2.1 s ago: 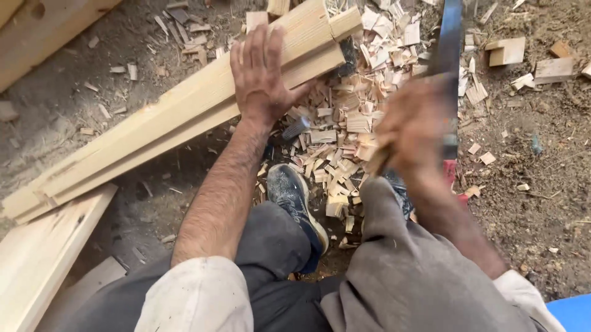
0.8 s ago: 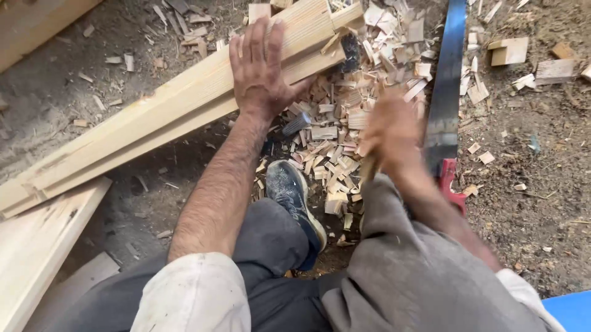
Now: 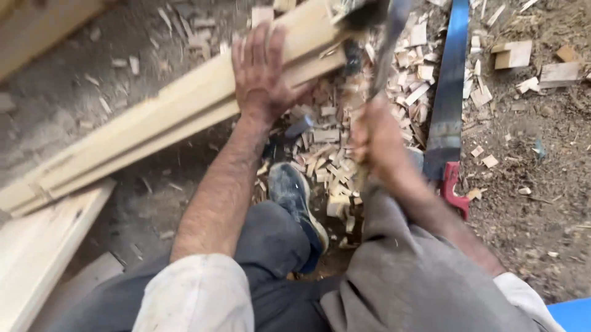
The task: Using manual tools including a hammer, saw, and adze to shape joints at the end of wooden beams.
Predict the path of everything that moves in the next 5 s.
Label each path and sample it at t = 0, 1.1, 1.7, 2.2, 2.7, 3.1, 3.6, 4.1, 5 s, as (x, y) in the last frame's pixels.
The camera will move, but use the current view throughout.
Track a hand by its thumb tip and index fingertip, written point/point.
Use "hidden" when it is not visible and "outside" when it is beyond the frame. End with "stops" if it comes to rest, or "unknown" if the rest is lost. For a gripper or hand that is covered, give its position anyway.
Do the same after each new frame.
pale grooved wooden beam: (180, 111) (177, 104) (178, 98) (175, 103) (171, 105) (171, 100) (176, 101) (210, 90) (205, 93)
wooden-handled adze: (380, 78) (433, 74) (396, 60) (379, 70) (382, 67) (420, 89) (467, 57) (547, 80) (531, 85)
left hand: (318, 82)/(280, 26) (288, 73)/(280, 13) (291, 71)/(282, 8) (287, 77)/(281, 11) (288, 77)/(276, 15) (288, 75)/(281, 8) (290, 72)/(289, 8) (321, 77)/(322, 9) (305, 76)/(312, 9)
right hand: (413, 91)/(384, 102) (437, 81)/(404, 101) (410, 68)/(388, 92) (384, 78)/(372, 98) (383, 78)/(368, 101) (409, 70)/(385, 96) (474, 76)/(432, 95) (582, 76)/(508, 88) (559, 79)/(493, 93)

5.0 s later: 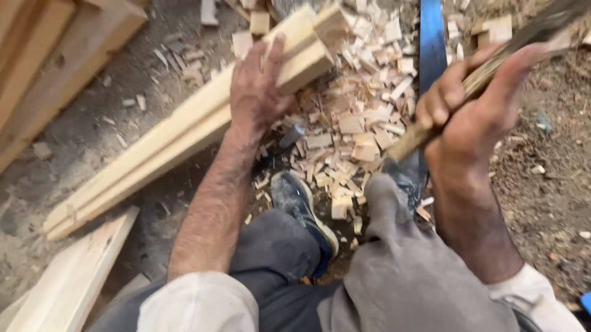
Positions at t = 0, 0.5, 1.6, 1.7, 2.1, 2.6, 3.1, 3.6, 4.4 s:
pale grooved wooden beam: (194, 124) (190, 128) (181, 129) (184, 128) (180, 133) (178, 134) (174, 134) (177, 137) (190, 92)
wooden-handled adze: (485, 74) (447, 75) (396, 84) (443, 71) (418, 75) (348, 87) (370, 85) (391, 79) (576, 118)
left hand: (287, 93)/(277, 33) (288, 93)/(274, 36) (288, 104)/(272, 42) (289, 106)/(272, 42) (282, 104)/(267, 45) (282, 102)/(266, 40) (271, 94)/(265, 31) (272, 92)/(264, 33) (246, 45)/(229, 27)
right hand: (510, 65)/(451, 87) (431, 91)/(400, 97) (399, 82)/(373, 96) (447, 67)/(405, 83) (417, 77)/(384, 87) (369, 99)/(353, 117) (369, 97)/(352, 114) (393, 89)/(364, 106) (567, 124)/(554, 132)

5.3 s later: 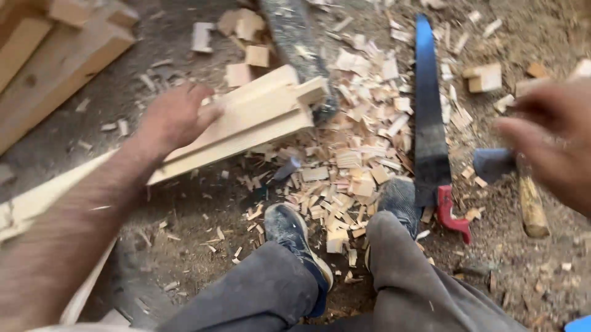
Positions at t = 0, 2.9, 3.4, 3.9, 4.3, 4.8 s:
left hand: (220, 108)/(209, 98) (263, 161)/(259, 122) (220, 234)/(226, 222) (129, 125)/(131, 123) outside (62, 8)/(36, 11)

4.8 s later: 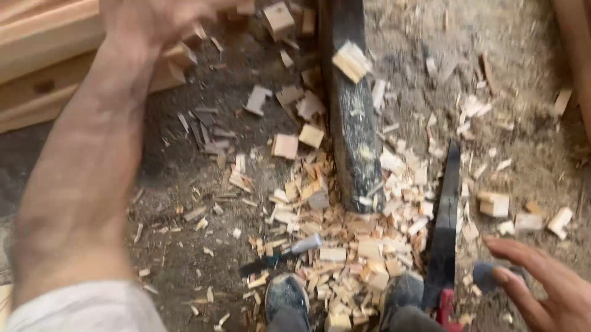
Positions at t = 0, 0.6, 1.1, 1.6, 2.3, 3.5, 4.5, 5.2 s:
pinkish grooved wooden beam: (83, 32) (195, 79) (268, 110) (290, 149) (267, 201) (249, 207) (249, 208) (249, 220)
hand saw with red handle: (445, 240) (445, 240) (445, 240) (445, 240) (445, 257) (462, 236) outside (487, 262)
left hand: (214, 46)/(180, 34) (283, 63)/(254, 9) (331, 66)/(301, 82) (282, 158)/(245, 144) (294, 219)/(253, 194) (411, 191)/(403, 134) (414, 192)/(401, 134) (405, 205)/(411, 171)
right hand: (490, 269)/(492, 245) (471, 291)/(462, 261) (503, 300)/(494, 273) (572, 314)/(572, 307) outside (464, 308)/(445, 316) outside (466, 315)/(453, 324)

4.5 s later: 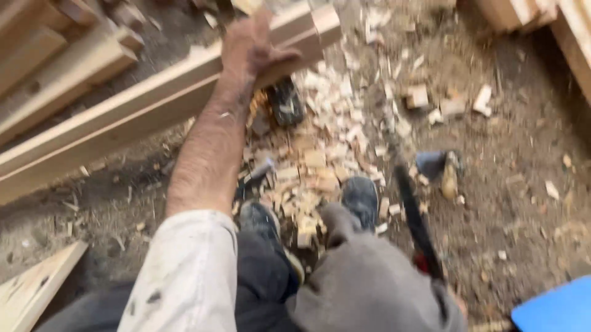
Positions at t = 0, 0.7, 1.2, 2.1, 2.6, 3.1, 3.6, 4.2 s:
pinkish grooved wooden beam: (162, 106) (170, 119) (177, 114) (175, 108) (175, 103) (176, 101) (181, 99) (181, 103)
wooden-handled adze: (446, 171) (446, 171) (446, 171) (455, 116) (383, 74) (399, 84) (413, 85) (391, 95)
hand saw with red handle: (416, 221) (356, 81) (463, 282) (394, 76) stops
left hand: (300, 59)/(272, 13) (313, 81)/(299, 45) (306, 65)/(298, 47) (303, 62)/(288, 49) (308, 69)/(291, 38) (307, 66)/(289, 35) (300, 61)/(285, 40) (296, 62)/(283, 46)
right hand: (414, 224)/(412, 229) (379, 150)/(378, 167) (452, 289)/(449, 276) (448, 128)/(440, 120) (387, 85)/(371, 95) (406, 96)/(390, 102) (437, 74)/(408, 95) (381, 90)/(363, 99)

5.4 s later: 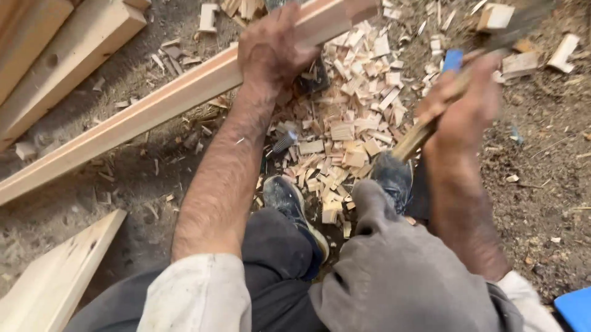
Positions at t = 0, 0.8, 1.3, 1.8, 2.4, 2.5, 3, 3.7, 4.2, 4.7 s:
wooden-handled adze: (462, 81) (426, 74) (453, 67) (466, 57) (397, 62) (411, 69) (449, 78) (403, 74) (395, 82) (393, 77)
left hand: (315, 38)/(293, 6) (314, 32)/outside (311, 31)/(286, 9) (316, 26)/(296, 5) (313, 45)/(294, 9) (315, 42)/(292, 9) (311, 48)/(287, 8) (325, 83)/(295, 31) (320, 93)/(282, 27) (317, 94)/(278, 26)
right hand: (496, 61)/(453, 85) (436, 64)/(413, 77) (475, 52)/(436, 82) (476, 43)/(446, 49) (388, 74)/(372, 88) (423, 65)/(402, 97) (473, 54)/(442, 62) (390, 97)/(377, 106) (388, 104)/(377, 116) (390, 95)/(379, 109)

